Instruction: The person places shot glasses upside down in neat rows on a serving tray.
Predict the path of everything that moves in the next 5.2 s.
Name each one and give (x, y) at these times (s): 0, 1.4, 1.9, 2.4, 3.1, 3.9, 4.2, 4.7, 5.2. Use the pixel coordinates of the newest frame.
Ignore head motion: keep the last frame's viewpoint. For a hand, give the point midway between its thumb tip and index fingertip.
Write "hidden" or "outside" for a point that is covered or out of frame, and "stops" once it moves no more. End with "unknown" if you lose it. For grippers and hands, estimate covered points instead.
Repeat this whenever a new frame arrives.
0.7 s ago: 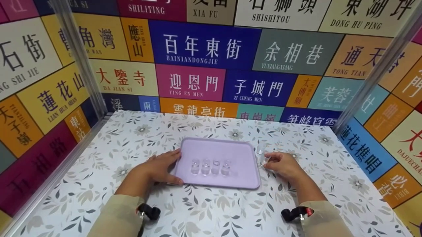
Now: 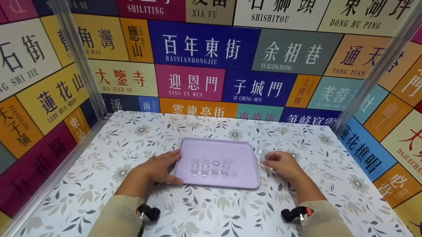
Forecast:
clear shot glass: (261, 161) (245, 143) (237, 146) (239, 156) (236, 167) stops
right hand: (267, 157) (253, 137) (241, 138) (241, 150) (239, 162) (247, 147) (256, 139) (266, 134) (266, 141)

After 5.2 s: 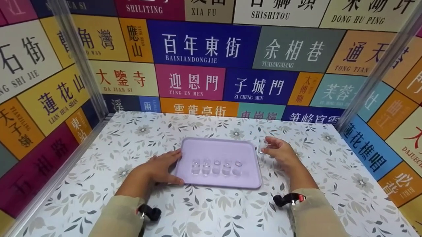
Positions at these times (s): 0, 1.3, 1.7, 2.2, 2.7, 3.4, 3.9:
clear shot glass: (262, 148) (262, 146) (258, 142) (254, 140) (251, 141) (253, 154) (249, 163)
right hand: (267, 140) (264, 140) (261, 136) (259, 138) (259, 140) (259, 149) (252, 157)

